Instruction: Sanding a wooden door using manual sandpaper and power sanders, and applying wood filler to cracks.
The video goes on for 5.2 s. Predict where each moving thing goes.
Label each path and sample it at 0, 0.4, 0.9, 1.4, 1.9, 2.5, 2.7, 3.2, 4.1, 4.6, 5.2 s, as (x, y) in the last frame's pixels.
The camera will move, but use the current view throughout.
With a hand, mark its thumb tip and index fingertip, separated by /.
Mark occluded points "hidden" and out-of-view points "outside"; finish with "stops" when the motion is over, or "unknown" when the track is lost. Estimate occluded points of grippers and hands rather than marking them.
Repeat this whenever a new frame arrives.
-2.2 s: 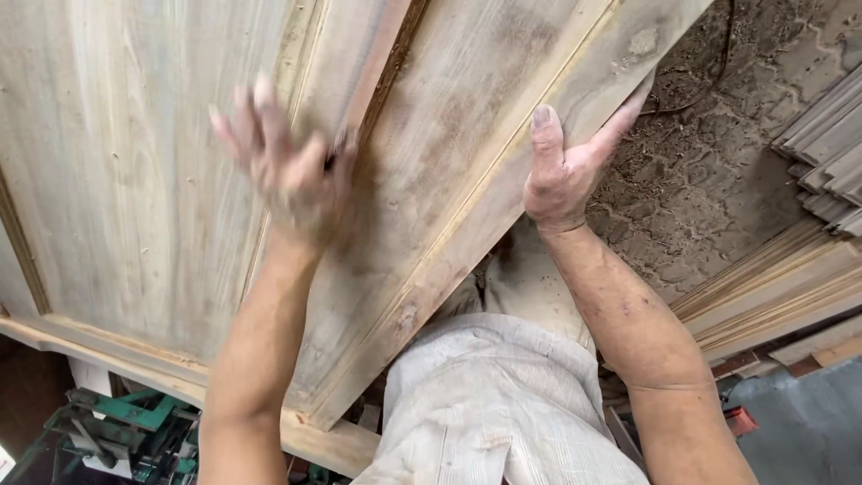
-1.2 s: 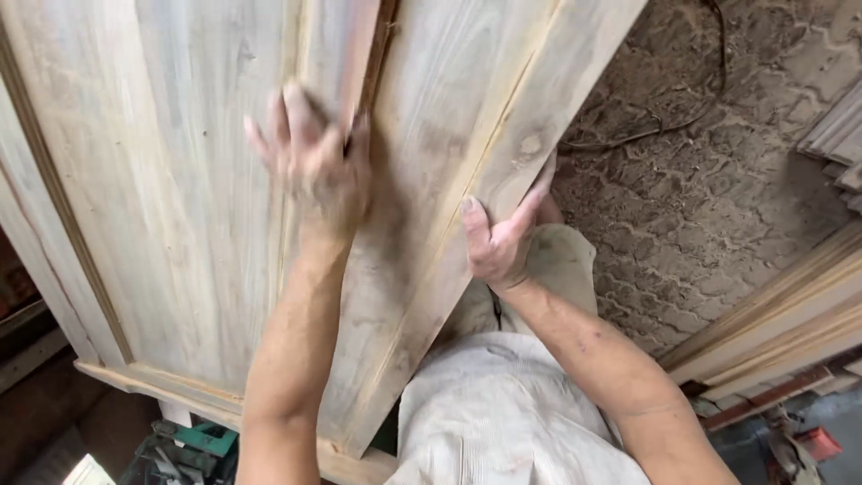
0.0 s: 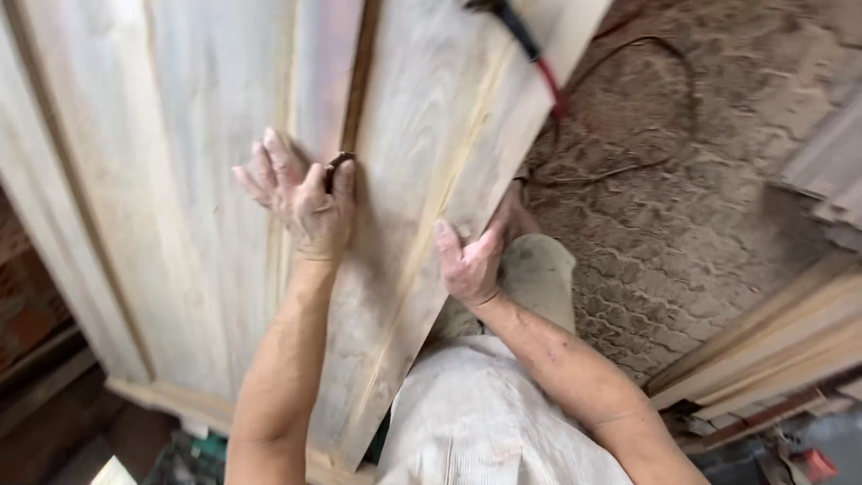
folded sandpaper strip: (338, 163) (343, 109) (308, 293) (350, 80) outside outside outside outside hidden hidden outside
olive-green disc sander with red cord: (496, 11) (496, 11) (496, 11) outside outside outside outside outside outside outside outside
left hand: (354, 159)/(329, 171) (372, 103)/(353, 93) (316, 290)/(302, 294) (363, 61)/(343, 92) outside outside outside unknown
right hand: (435, 222)/(504, 182) (443, 235)/(448, 252) (400, 83)/outside outside outside outside outside outside outside outside outside

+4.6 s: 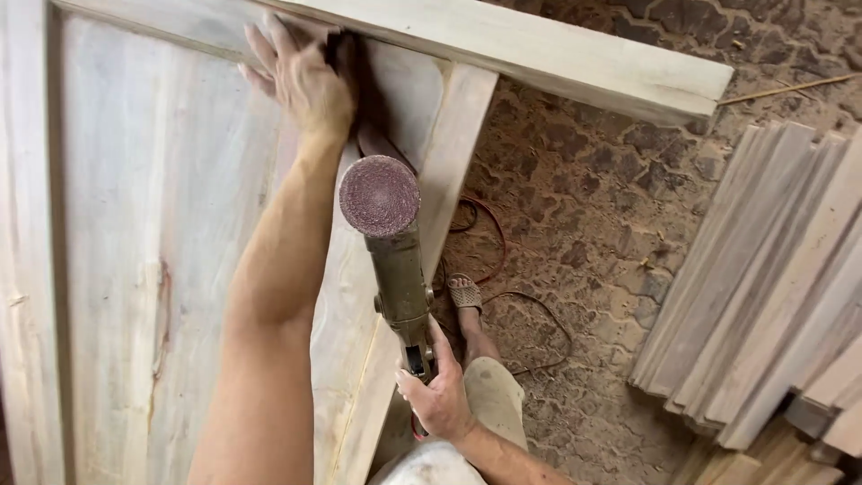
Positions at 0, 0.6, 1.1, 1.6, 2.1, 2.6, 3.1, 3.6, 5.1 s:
folded sandpaper strip: (337, 46) (300, 354) (313, 346) (346, 297) (460, 220) (460, 233) (504, 368) (594, 284) (465, 181)
olive-green disc sander with red cord: (399, 276) (398, 256) (372, 257) (378, 251) (526, 184) (653, 77) outside outside outside
left hand: (338, 40)/(336, 44) (297, 357)/(275, 359) (279, 361)/(268, 364) (279, 327)/(286, 339) (425, 222)/(413, 254) (430, 244)/(439, 249) (468, 385)/(489, 391) (561, 284)/(582, 296) (594, 302)/(582, 302)
right hand: (403, 372)/(420, 313) (395, 367)/(425, 307) (375, 365)/(404, 306) (415, 373)/(420, 302) (604, 333)/(588, 246) (737, 255)/(706, 162) outside outside (454, 165)/(445, 180)

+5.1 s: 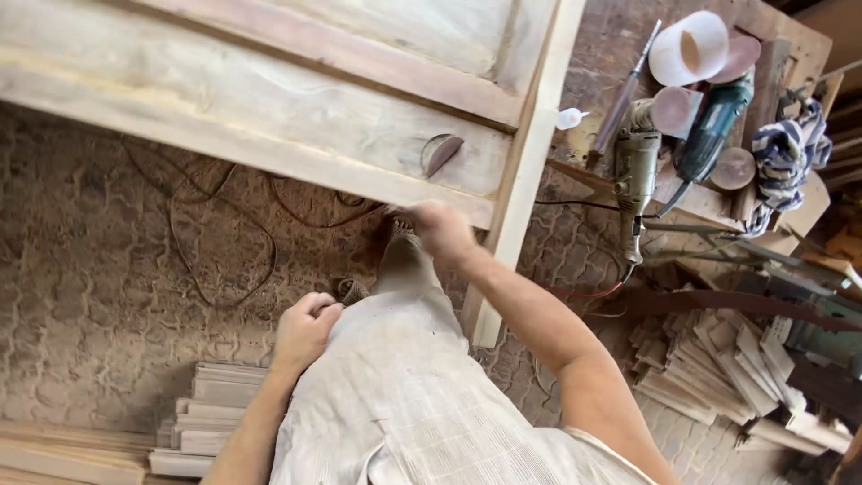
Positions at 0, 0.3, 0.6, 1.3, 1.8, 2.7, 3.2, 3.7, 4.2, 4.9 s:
folded sandpaper strip: (396, 212) (396, 173) (534, 43) (590, 25) stops
half-round folded sanding disc: (440, 155) (449, 147) (586, 30) (639, 10) stops
left hand: (345, 312)/(337, 306) (337, 293)/(331, 290) (341, 284)/(330, 284) (272, 321)/(293, 325) (360, 244)/(390, 244) (230, 451)/(249, 388) (250, 430)/(260, 394) (375, 394)/(357, 350) (529, 322)/(538, 320) (501, 345)/(496, 338)
right hand: (423, 213)/(413, 207) (425, 165)/(426, 165) (565, 41)/(568, 22) (630, 168)/(658, 162) (352, 290)/(351, 237) (230, 474)/(213, 438) (247, 460)/(231, 431) (373, 416)/(361, 410) (599, 286)/(592, 269) (648, 190)/(677, 169)

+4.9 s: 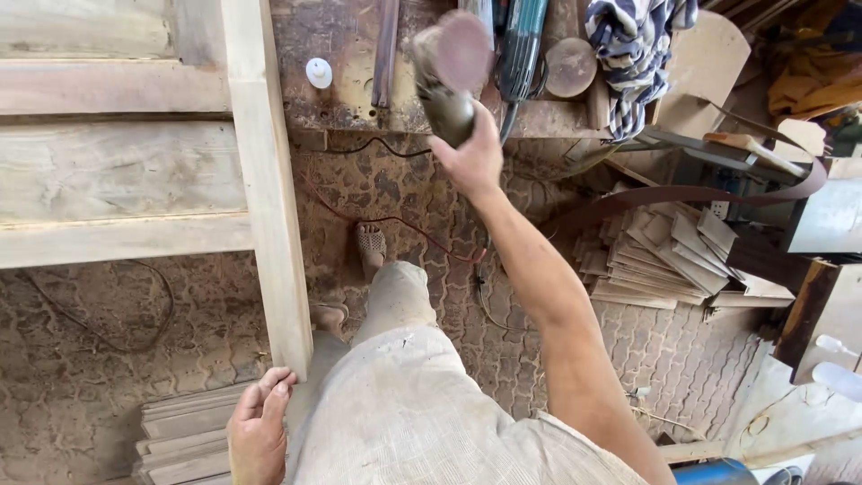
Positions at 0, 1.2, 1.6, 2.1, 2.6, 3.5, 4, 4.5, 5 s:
olive-green disc sander with red cord: (447, 105) (546, 67) stops
teal disc sander with black cord: (523, 38) outside (512, 16) (391, 359) outside outside outside outside outside
left hand: (282, 391)/(287, 378) (277, 414)/(285, 407) (255, 427)/(265, 422) (213, 446)/(215, 425) outside outside outside outside outside
right hand: (437, 138)/(469, 98) (491, 29)/(538, 25) (484, 63)/(493, 58) (382, 423)/(384, 386) outside outside outside outside (257, 92)/(286, 93)

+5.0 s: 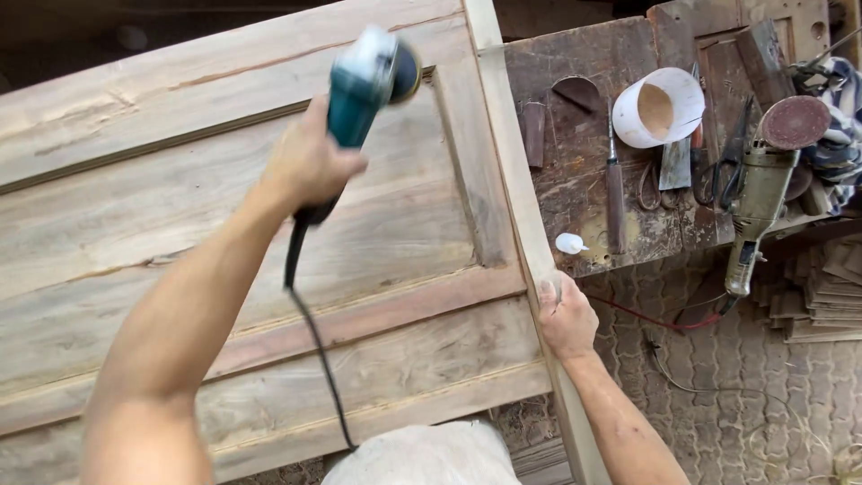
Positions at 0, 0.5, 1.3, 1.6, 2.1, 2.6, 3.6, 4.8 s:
teal disc sander with black cord: (350, 115) (413, 18) (423, 63) (407, 81) (465, 217) (484, 309) (431, 341) (454, 269)
left hand: (364, 166)/(337, 115) (423, 47)/(400, 10) (412, 99)/(406, 66) (415, 78)/(413, 89) (451, 251)/(445, 214) (467, 341)/(461, 312) (430, 381)/(414, 351) (443, 309)/(432, 273)
right hand: (542, 285)/(553, 275) (553, 279)/(557, 266) (551, 279)/(552, 265) (552, 274)/(551, 260) stops

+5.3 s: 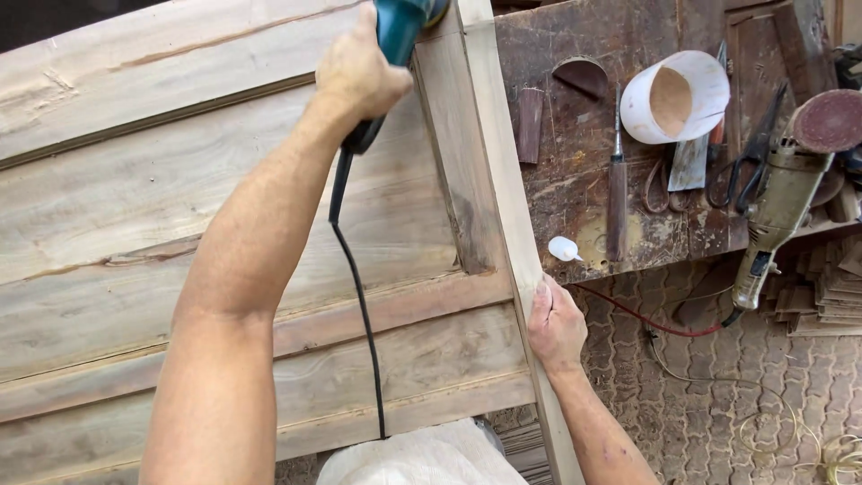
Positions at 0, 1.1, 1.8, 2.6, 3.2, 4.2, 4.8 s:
teal disc sander with black cord: (396, 34) (424, 184) outside outside (417, 29) (450, 168) (434, 138)
left hand: (391, 75)/(376, 38) (417, 218)/(407, 184) (353, 29)/(328, 2) (381, 15)/outside (397, 77)/(403, 25) (423, 210)/(421, 169) (412, 169)/(426, 129)
right hand: (542, 289)/(542, 274) (539, 286)/(539, 274) (543, 289)/(541, 275) (541, 288)/(540, 275) (543, 289)/(544, 273) (515, 374)/(548, 352) (527, 365)/(559, 345)

